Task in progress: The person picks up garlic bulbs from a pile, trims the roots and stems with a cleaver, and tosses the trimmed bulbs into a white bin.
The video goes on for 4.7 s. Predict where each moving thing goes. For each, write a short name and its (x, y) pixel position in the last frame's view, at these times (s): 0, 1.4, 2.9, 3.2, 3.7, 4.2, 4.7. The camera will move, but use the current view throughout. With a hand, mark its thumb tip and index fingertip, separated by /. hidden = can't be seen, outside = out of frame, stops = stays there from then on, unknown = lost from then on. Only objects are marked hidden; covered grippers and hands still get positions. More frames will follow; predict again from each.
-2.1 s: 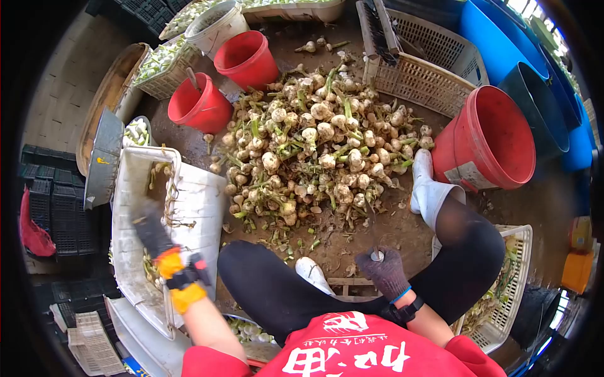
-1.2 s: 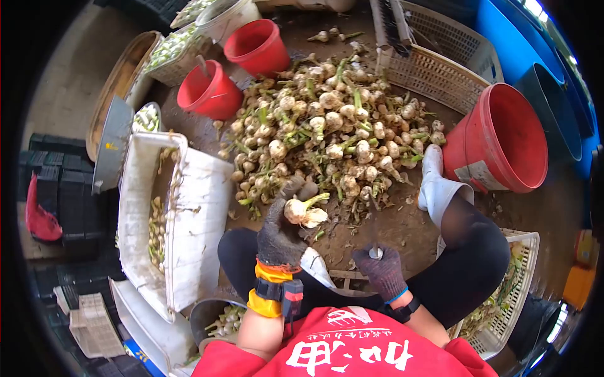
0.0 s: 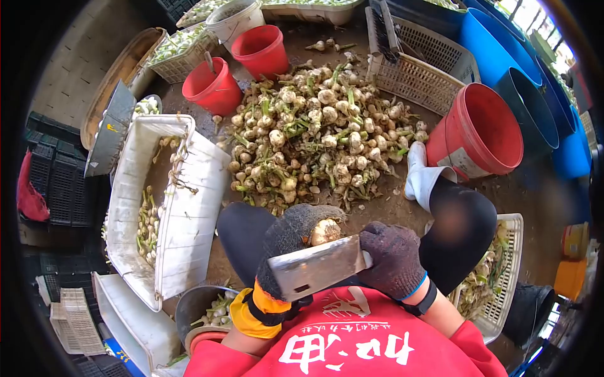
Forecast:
steel cleaver: (319, 267) (354, 201) (357, 214) (361, 241) (372, 230) (362, 195) (359, 196)
garlic bulb with green stem: hidden hidden (314, 292) (295, 249) (211, 241) hidden hidden
large garlic bulb: (289, 186) (289, 186) (289, 186) (289, 186) (289, 186) (289, 186) (305, 178)
left hand: (326, 251)/(327, 226) (246, 140)/(251, 146) (337, 298)/(336, 282) (259, 211)/(291, 232) (157, 210)/(183, 225) (269, 162)/(271, 151) (301, 179)/(304, 175)
right hand: (349, 260)/(364, 250) (348, 224)/(355, 228) (370, 241)/(377, 236) (348, 256)/(356, 253) (356, 242)/(363, 245) (350, 220)/(355, 226) (351, 215)/(359, 222)

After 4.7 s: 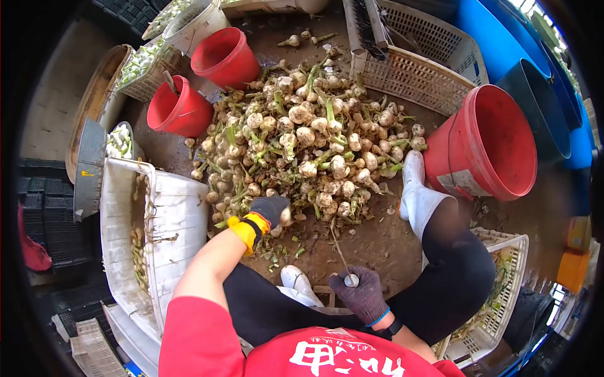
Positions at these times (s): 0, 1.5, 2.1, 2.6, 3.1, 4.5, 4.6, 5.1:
steel cleaver: (341, 254) (324, 296) (300, 344) (366, 251) (332, 252) (333, 283) (339, 296) (333, 292)
large garlic bulb: (284, 215) (257, 351) (247, 372) (134, 244) hidden hidden hidden hidden
garlic bulb with loose skin: hidden hidden hidden hidden hidden (287, 336) (259, 344) (225, 357)
left hand: (280, 217)/(283, 209) (283, 353)/(253, 331) (207, 358)/(238, 370) (124, 234)/(127, 233) (255, 194)/(248, 179) (305, 345)/(292, 325) (267, 361)/(275, 338) (177, 341)/(211, 361)
right hand: (331, 279)/(340, 285) (330, 315)/(335, 308) (311, 338)/(316, 325) (345, 284)/(351, 287) (327, 274)/(337, 276) (342, 303)/(350, 298) (333, 314)/(341, 314) (328, 314)/(333, 310)

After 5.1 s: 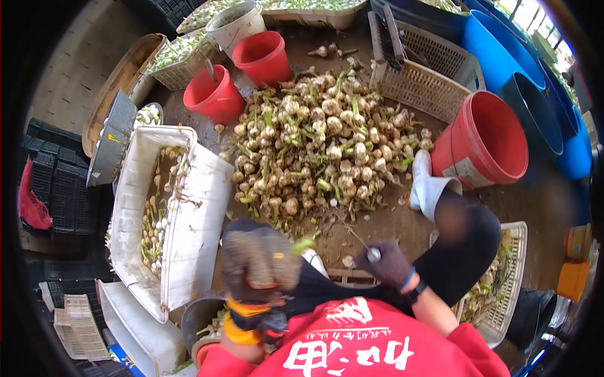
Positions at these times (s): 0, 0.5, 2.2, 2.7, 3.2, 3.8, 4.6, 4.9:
steel cleaver: (361, 240) (368, 220) (362, 250) (369, 238) (370, 212) (375, 204) (315, 268) (361, 245)
garlic bulb with green stem: (291, 205) (291, 205) (307, 270) (244, 250) hidden hidden hidden hidden
garlic bulb with loose skin: hidden hidden hidden hidden hidden (324, 180) (316, 238) (300, 238)
left hand: (227, 234)/(252, 273) (277, 172)/(271, 163) (282, 257)/(306, 243) (202, 218)/(232, 242) (274, 178)/(274, 184) (337, 184)/(328, 172) (320, 258)/(311, 237) (328, 242)/(307, 227)
right hand: (355, 262)/(360, 261) (352, 232)/(357, 237) (352, 273)/(358, 269) (360, 263)/(365, 264) (354, 232)/(359, 237) (358, 229)/(361, 235) (350, 270)/(356, 258) (357, 265)/(360, 255)

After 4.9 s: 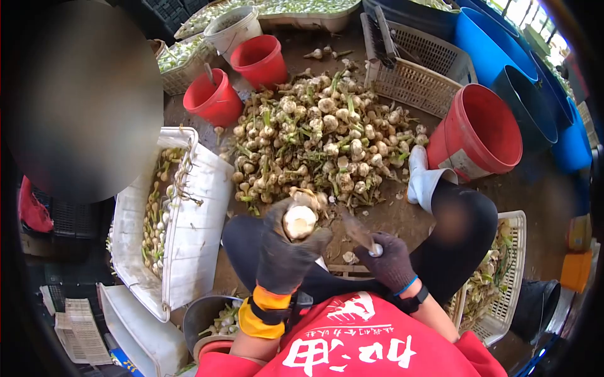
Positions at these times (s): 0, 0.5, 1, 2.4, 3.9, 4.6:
steel cleaver: (360, 233) (346, 231) (369, 210) (429, 178) (389, 201) (381, 195)
garlic bulb with loose skin: (299, 221) (258, 256) hidden hidden hidden hidden
left hand: (325, 224)/(305, 210) (206, 227)/(241, 269) (309, 194)/(304, 190) (339, 222)/(324, 187) (338, 176)/(337, 173) (325, 204)/(316, 198)
right hand: (356, 252)/(359, 242) (354, 251)/(359, 248) (355, 220)/(358, 226) (372, 247)/(378, 222) (372, 227)/(378, 231) (366, 216)/(372, 220)

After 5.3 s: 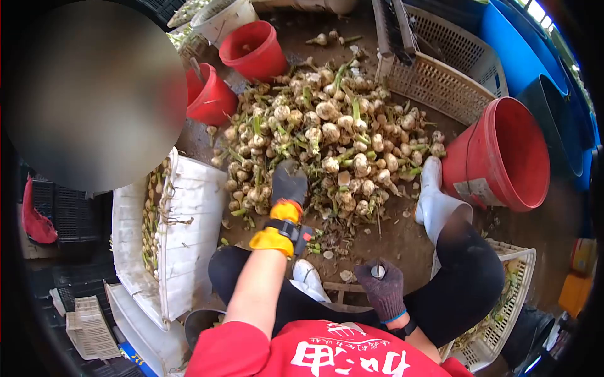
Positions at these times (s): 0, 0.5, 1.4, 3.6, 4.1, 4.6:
steel cleaver: (379, 240) (373, 238) (311, 310) (368, 240) (305, 315) (291, 337)
small garlic bulb: hidden (295, 194) (311, 284) hidden hidden hidden
small garlic bulb: hidden hidden hidden (298, 208) (309, 291) (308, 306)
left hand: (297, 167)/(288, 158) (307, 195)/(297, 185) (310, 305)/(313, 277) (311, 204)/(300, 200) (313, 301)/(313, 282) (309, 317)/(306, 305)
right hand: (358, 269)/(365, 276) (354, 265)/(361, 269) (343, 313)/(352, 303) (348, 264)/(353, 269) (335, 319)/(342, 307) (330, 336)/(337, 325)

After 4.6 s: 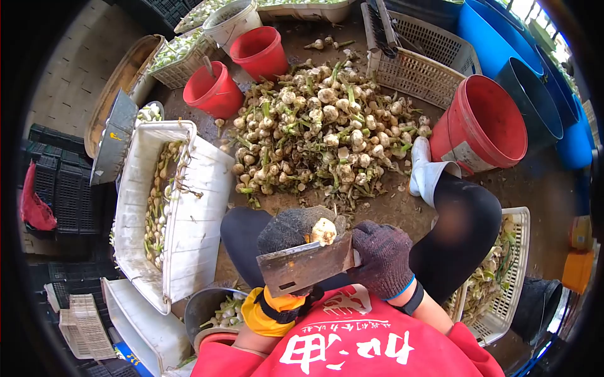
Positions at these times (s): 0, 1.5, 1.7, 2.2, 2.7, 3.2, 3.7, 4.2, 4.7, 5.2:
steel cleaver: (308, 265) (364, 189) (370, 191) (370, 193) (379, 188) (373, 187) (314, 243) (361, 214) (325, 252) (408, 182)
small garlic bulb with stem: hidden hidden hidden hidden hidden (327, 165) (325, 213) (309, 219) (299, 232) (170, 147)
left hand: (324, 244)/(321, 230) (300, 158)/(298, 165) (320, 185)/(317, 193) (325, 207)/(313, 204) (326, 194)/(317, 184) (341, 172)/(339, 161) (318, 236)/(317, 217) (320, 224)/(320, 208) (258, 205)/(277, 231) (170, 170)/(145, 168)
right hand: (346, 261)/(353, 244) (351, 215)/(354, 220) (354, 216)/(358, 221) (353, 215)/(360, 222) (360, 214)/(363, 220) (353, 215)/(357, 221) (348, 242)/(355, 232) (359, 239)/(365, 231) (334, 247)/(339, 237) (378, 211)/(382, 215)

